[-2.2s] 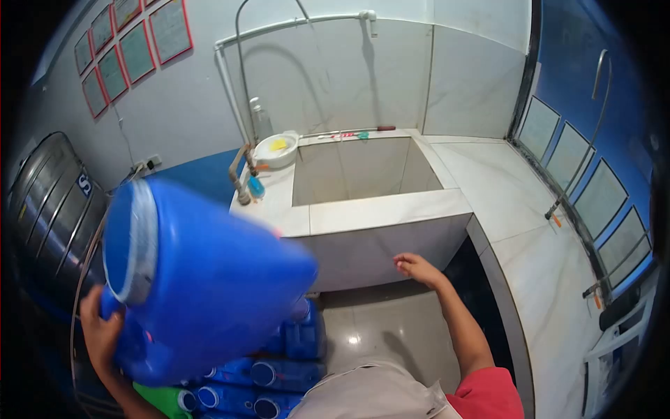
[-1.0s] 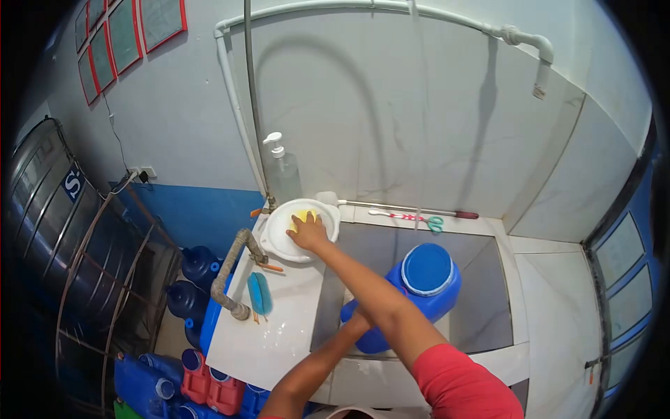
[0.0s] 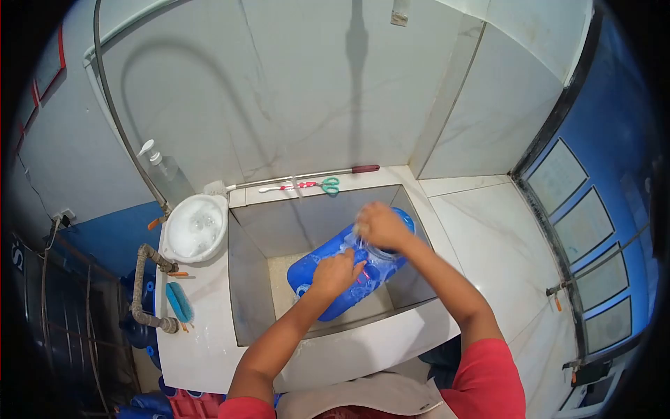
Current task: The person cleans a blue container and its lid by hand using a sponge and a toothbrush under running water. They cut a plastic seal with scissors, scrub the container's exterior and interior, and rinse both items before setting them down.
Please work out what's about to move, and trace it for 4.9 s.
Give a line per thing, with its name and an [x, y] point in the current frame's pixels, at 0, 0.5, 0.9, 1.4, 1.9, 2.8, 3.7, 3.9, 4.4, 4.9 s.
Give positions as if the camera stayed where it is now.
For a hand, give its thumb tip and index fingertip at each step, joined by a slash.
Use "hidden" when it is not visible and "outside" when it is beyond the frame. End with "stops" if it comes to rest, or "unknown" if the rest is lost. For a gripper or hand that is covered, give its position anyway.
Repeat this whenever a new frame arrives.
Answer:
blue plastic water container: [351, 267] [325, 275] [306, 267] [302, 267] [297, 270] [321, 270] [357, 259] [354, 262] [343, 269] [308, 273]
large round blue lid: [389, 230] [325, 231] [259, 237] [246, 236] [246, 239] [298, 243] [316, 285] [308, 286] [285, 297] [262, 311]
small blue screw cap: [303, 291] [286, 313] [275, 328] [263, 321] [261, 324] hidden [368, 199] [363, 208] [349, 227] [254, 227]
yellow sponge: [362, 223] [362, 222] [281, 288] [274, 289] [328, 234] [333, 219] [396, 220] [382, 203] [360, 215] [338, 269]
clear plastic lid seal: [383, 253] [330, 256] [273, 238] [257, 237] [256, 240] [317, 248] [335, 289] [328, 288] [303, 305] [269, 311]
left hand: [364, 262]/[347, 257] [312, 269]/[297, 270] [265, 267]/[255, 274] [253, 260]/[250, 269] [252, 264]/[246, 274] [283, 268]/[278, 278] [354, 236]/[342, 224] [348, 241]/[337, 230] [327, 259]/[316, 246] [260, 255]/[260, 260]
right hand: [360, 226]/[362, 222] [356, 233]/[357, 220] [286, 299]/[277, 291] [285, 298]/[274, 292] [323, 247]/[326, 233] [339, 219]/[331, 218] [392, 221]/[387, 219] [370, 214]/[373, 205] [354, 219]/[348, 215] [331, 275]/[333, 263]

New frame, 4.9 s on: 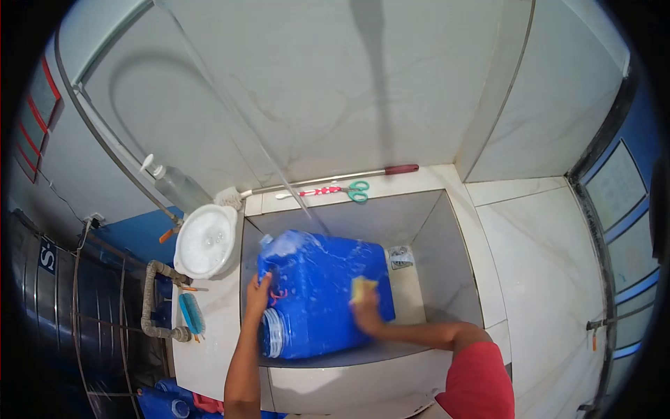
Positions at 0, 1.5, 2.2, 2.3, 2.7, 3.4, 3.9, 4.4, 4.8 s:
blue plastic water container: [325, 295] [348, 294] [336, 295] [337, 291] [325, 284] [344, 263] [347, 266] [331, 279] [318, 293]
large round blue lid: [270, 333] [387, 241] [345, 245] [335, 236] [284, 236] [371, 214] [383, 224] [320, 223] [278, 248]
small blue screw cap: [266, 242] [276, 316] [286, 332] [288, 334] [293, 341] [263, 246] [269, 244] [270, 308] [273, 349]
yellow sponge: [362, 289] [365, 255] [205, 242] stops
clear plastic lid seal: [277, 333] [361, 256] [350, 270] [340, 259] [301, 250] [371, 231] [382, 240] [325, 240] [295, 259]
left hand: [271, 274]/[273, 277] [344, 293]/[321, 285] [305, 302]/[291, 295] [303, 295]/[291, 291] [288, 281]/[286, 291] [323, 235]/[309, 220] [325, 242]/[322, 225] [298, 266]/[289, 267] [274, 289]/[271, 298]
right hand: [354, 294]/[359, 280] [381, 263]/[371, 256] [269, 210]/[267, 214] [282, 203]/[279, 206] [297, 203]/[294, 206] [287, 200]/[283, 205] [289, 201]/[285, 206] [293, 203]/[288, 209] [304, 175]/[304, 177]

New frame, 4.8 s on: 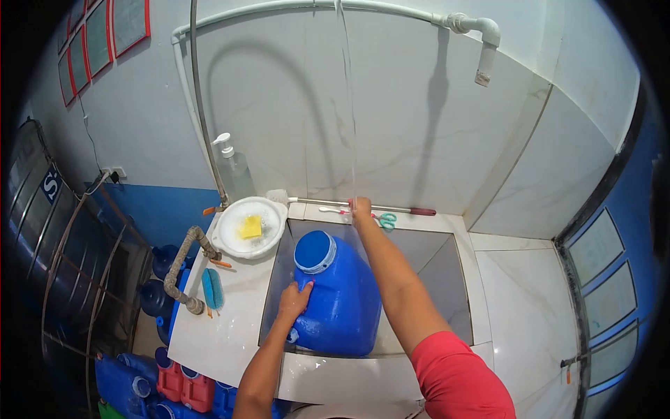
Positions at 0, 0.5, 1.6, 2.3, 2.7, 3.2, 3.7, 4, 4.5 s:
blue plastic water container: [335, 299] [339, 298] [364, 279] [397, 300] [412, 310] [408, 321] stops
large round blue lid: [314, 250] [313, 249] [394, 243] [451, 300] [462, 308] [467, 324] stops
small blue screw cap: [292, 335] [294, 334] [311, 247] [367, 287] [381, 307] [389, 330] [356, 250] [364, 266] [369, 261]
green-handled scissors: [382, 219] [382, 219] [382, 219] [382, 219] [382, 219] [382, 219] [382, 219] [394, 220] [419, 222]
clear plastic lid seal: [326, 263] [325, 261] [387, 256] [437, 296] [448, 304] [455, 317] stops
left hand: [311, 279]/[302, 289] [310, 280]/[299, 281] [367, 242]/[358, 237] [375, 292]/[366, 280] [384, 320]/[380, 298] [390, 334]/[383, 317] [362, 238]/[360, 240] [369, 255]/[367, 256] [373, 261]/[370, 256]
right hand: [348, 198]/[347, 199] [349, 219]/[344, 222] [345, 204]/[343, 211] [397, 287]/[407, 290] [413, 302]/[423, 305] [425, 319]/[428, 324] [357, 226]/[359, 226] [381, 220]/[382, 220] [419, 226]/[419, 232]

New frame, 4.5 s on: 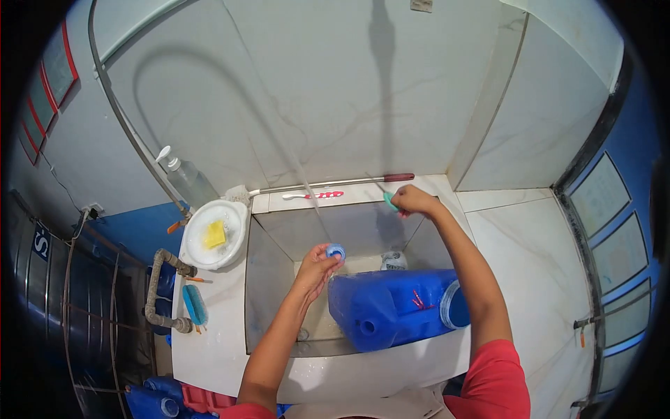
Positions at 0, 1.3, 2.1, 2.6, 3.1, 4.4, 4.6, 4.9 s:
blue plastic water container: [393, 307] [393, 307] [393, 307] [393, 307] [393, 307] [390, 305] [358, 319] [315, 323]
large round blue lid: [456, 305] [456, 305] [456, 305] [456, 305] [456, 305] [457, 303] [407, 318] [350, 328]
small blue screw cap: [335, 252] [281, 296] [280, 286] [288, 282] [297, 263] [229, 299] stops
green-handled scissors: [387, 197] [268, 318] [286, 288] [284, 288] [307, 244] [484, 270] [448, 289] [372, 327]
clear plastic lid seal: [445, 305] [445, 305] [445, 305] [445, 305] [445, 305] [437, 311] [378, 327] [345, 313]
left hand: [339, 253]/[335, 246] [283, 314]/[281, 305] [276, 302]/[271, 295] [285, 295]/[279, 287] [302, 275]/[290, 273] [219, 294]/[218, 290] [296, 307]/[298, 296] [332, 317]/[332, 305]
right hand: [390, 201]/[392, 206] [285, 316]/[287, 307] [286, 294]/[290, 283] [293, 290]/[297, 280] [304, 255]/[312, 246] [473, 272]/[471, 274] [433, 294]/[431, 293] [360, 323]/[367, 310]

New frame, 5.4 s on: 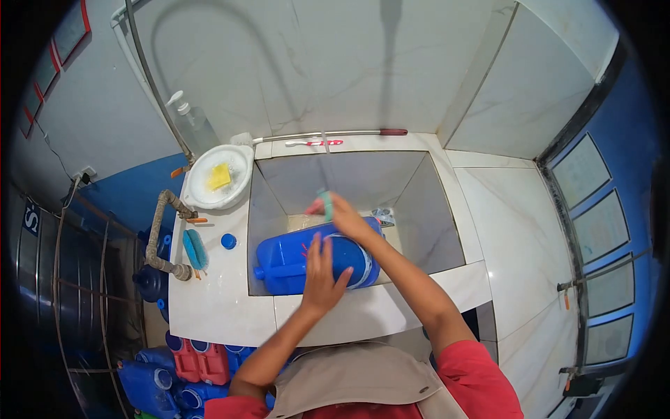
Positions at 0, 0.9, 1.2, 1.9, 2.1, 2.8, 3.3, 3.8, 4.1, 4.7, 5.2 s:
blue plastic water container: [311, 259] [327, 257] stops
large round blue lid: [345, 262] [293, 232] [309, 227] [352, 198] [358, 189] [321, 154] [282, 171] [289, 180] [298, 183] [313, 187] [282, 168]
green-handled scissors: [326, 204] [322, 243] [322, 236] [346, 178] [349, 171] [396, 176] [366, 141] stops
pink and white toothbrush: [316, 144] [316, 144] [316, 144] [316, 144] [316, 144] [316, 144] [316, 144] [317, 144] [366, 151] [349, 171] [330, 191]
clear plastic lid seal: [366, 265] [280, 206] [294, 200] [353, 167] [361, 161] [360, 193] [368, 191] stops
left hand: [345, 265]/[325, 237] [286, 206]/[283, 202] [297, 203]/[295, 201] [340, 185]/[333, 178] [347, 179]/[339, 171] [309, 178]/[297, 167] [267, 188]/[257, 177] [274, 185]/[267, 178] [291, 188]/[286, 179] [297, 187]/[295, 172] [259, 173]/[267, 165]
right hand: [327, 208]/[320, 209] [328, 235]/[322, 262] [327, 225]/[323, 249] [359, 185]/[360, 169] [363, 176]/[365, 163] [397, 179]/[404, 178] [371, 142]/[371, 136] [326, 141]/[324, 138] [379, 153]/[369, 143] [373, 178]/[353, 165] [343, 205]/[338, 177]

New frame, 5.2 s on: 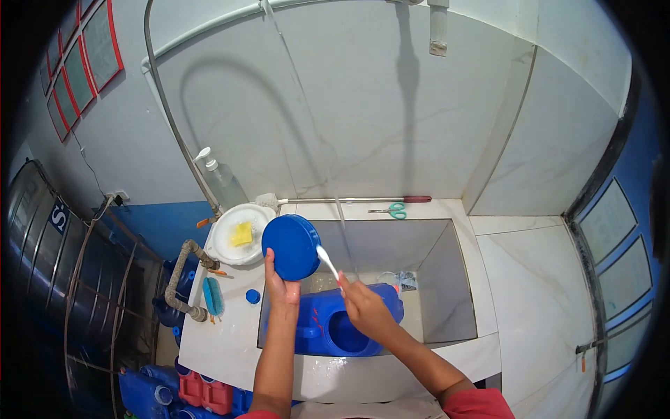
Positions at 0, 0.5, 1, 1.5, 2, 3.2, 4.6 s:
large round blue lid: [291, 247] [292, 237] [291, 241] [292, 249] [285, 264] [299, 269] [303, 263]
yellow sponge: [243, 234] [243, 234] [243, 234] [243, 234] [243, 234] [243, 234] [273, 251]
pink and white toothbrush: [335, 272] [322, 274] [329, 274] [320, 272] [374, 221] [340, 210] [340, 210]
left hand: [271, 247]/[281, 237] [275, 240]/[281, 232] [268, 238]/[280, 229] [269, 254]/[304, 240] [262, 257]/[285, 252] [296, 257]/[302, 257] [272, 247]/[294, 245]
right hand: [346, 287]/[342, 261] [328, 289]/[329, 264] [351, 286]/[330, 264] [343, 288]/[328, 264] [380, 231]/[373, 222] [263, 235]/[272, 230] [280, 255]/[283, 240]

